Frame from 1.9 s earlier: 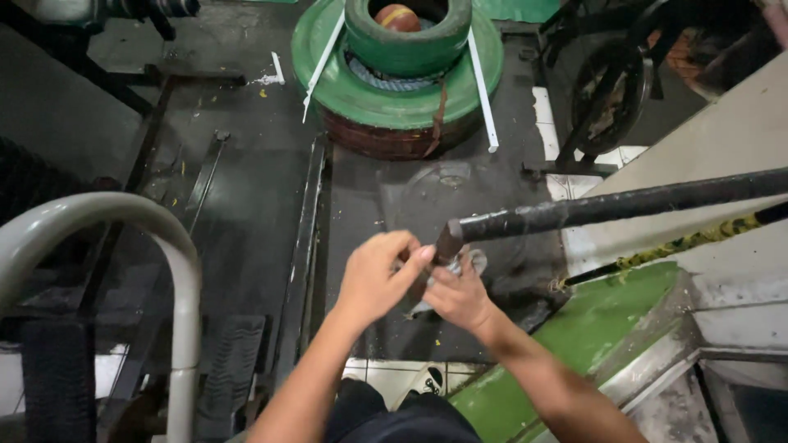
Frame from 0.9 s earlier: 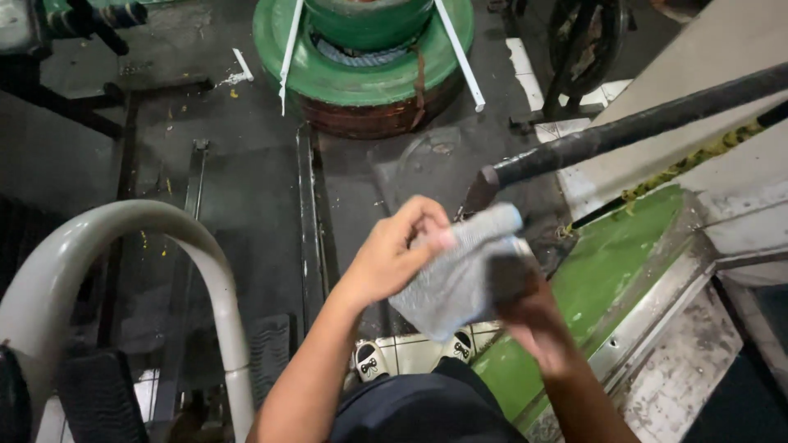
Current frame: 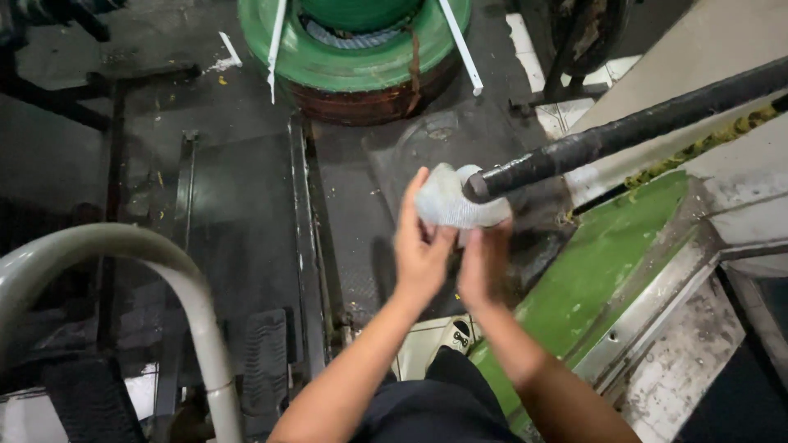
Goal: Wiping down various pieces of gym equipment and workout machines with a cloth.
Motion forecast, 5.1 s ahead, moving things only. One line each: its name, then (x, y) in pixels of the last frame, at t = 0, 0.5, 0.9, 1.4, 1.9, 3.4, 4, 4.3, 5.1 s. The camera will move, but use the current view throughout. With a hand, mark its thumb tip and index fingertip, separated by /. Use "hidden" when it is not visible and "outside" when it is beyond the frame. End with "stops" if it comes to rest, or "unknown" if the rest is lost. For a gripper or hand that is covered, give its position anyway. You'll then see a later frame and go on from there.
grey-blue cleaning cloth: (456, 203) (460, 216) (451, 245) (456, 214) (438, 255) (589, 194) (585, 163) (597, 136) (763, 87)
left hand: (451, 220)/(428, 183) (461, 235)/(452, 202) (444, 260)/(447, 235) (454, 223)/(456, 181) (428, 261)/(422, 243) (429, 215)/(437, 163) (506, 209)/(501, 159) (616, 276)/(627, 176) outside
right hand: (478, 233)/(491, 203) (471, 243)/(481, 213) (447, 262)/(454, 242) (465, 235)/(483, 206) (449, 266)/(455, 249) (541, 186)/(542, 181) (523, 174)/(528, 164) (552, 172)/(571, 143) (726, 108)/(759, 81)

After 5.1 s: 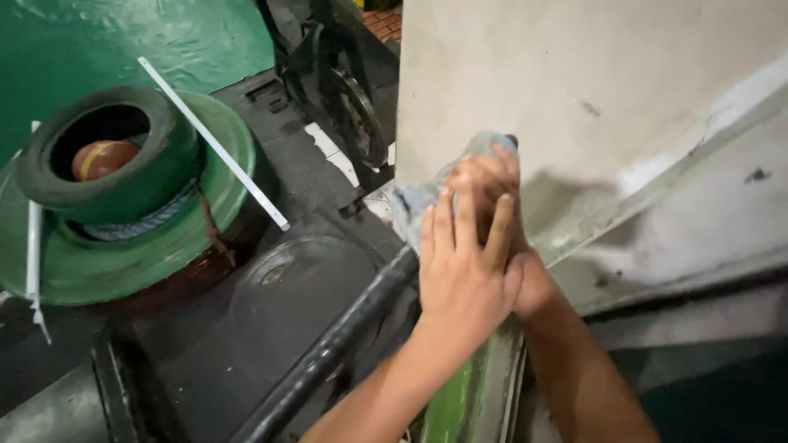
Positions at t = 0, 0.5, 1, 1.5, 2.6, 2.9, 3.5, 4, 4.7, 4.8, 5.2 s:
grey-blue cleaning cloth: (453, 187) (483, 194) (421, 285) (226, 364) outside outside outside outside outside outside (125, 426)
left hand: (519, 261)/(504, 195) (548, 283)/(541, 222) outside/(432, 397) outside outside outside outside/(100, 415) outside outside outside outside/(94, 428)
right hand: (441, 207)/(448, 183) (485, 197)/(482, 188) (388, 301)/(393, 288) (141, 397)/(171, 376) (230, 432)/(243, 404) (272, 414)/(277, 405) outside (249, 411)/(236, 369) (202, 417)/(188, 389) outside/(163, 398) (179, 418)/(171, 359)

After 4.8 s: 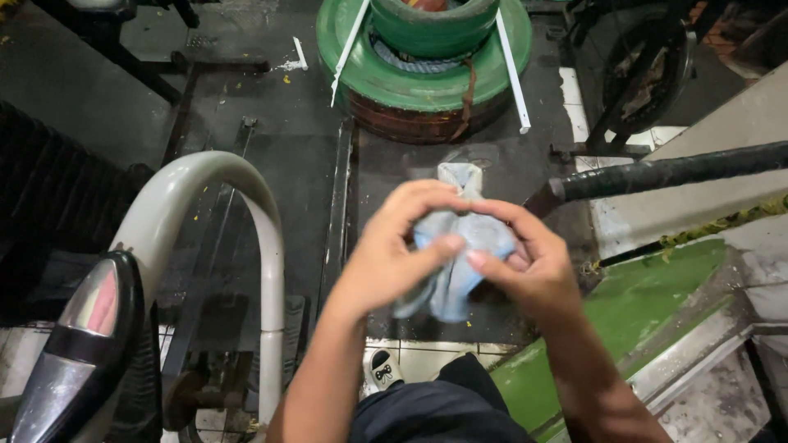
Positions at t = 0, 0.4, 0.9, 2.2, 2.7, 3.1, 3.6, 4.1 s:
grey-blue cleaning cloth: (453, 246) (462, 209) (479, 241) (422, 246) (414, 230) (433, 207) (483, 230) (535, 238)
left hand: (448, 240)/(450, 203) (471, 273)/(489, 193) (437, 242)/(453, 215) (411, 209)/(409, 201) (381, 228)/(391, 190) (386, 205)/(344, 123) (423, 208)/(415, 183) (510, 230)/(513, 204)
right hand: (480, 255)/(481, 207) (490, 228)/(496, 181) (530, 231)/(530, 208) (490, 245)/(490, 227) (481, 221)/(446, 198) (477, 226)/(511, 148) (530, 231)/(536, 218) (530, 256)/(549, 235)

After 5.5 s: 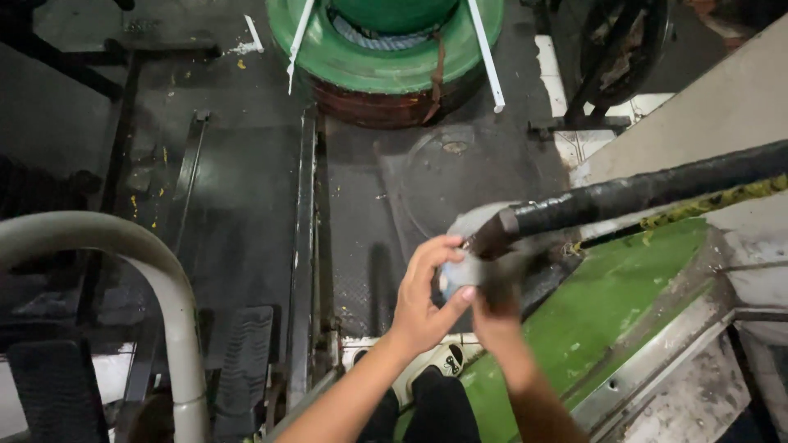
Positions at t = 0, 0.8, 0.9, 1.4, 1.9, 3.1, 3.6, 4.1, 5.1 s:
grey-blue cleaning cloth: (478, 252) (440, 284) (447, 276) (522, 218) outside (485, 225) outside (45, 312) hidden
left hand: (470, 290)/(455, 258) (417, 255)/(424, 248) (422, 238)/(436, 226) (457, 230)/(473, 176) (526, 218)/(516, 188) (398, 208)/(422, 182) outside outside unknown
right hand: (471, 285)/(473, 267) (440, 285)/(437, 268) (451, 288)/(446, 271) (487, 266)/(493, 243) (705, 200)/outside (447, 286)/(449, 236) outside/(25, 386) (60, 362)/(46, 341) unknown

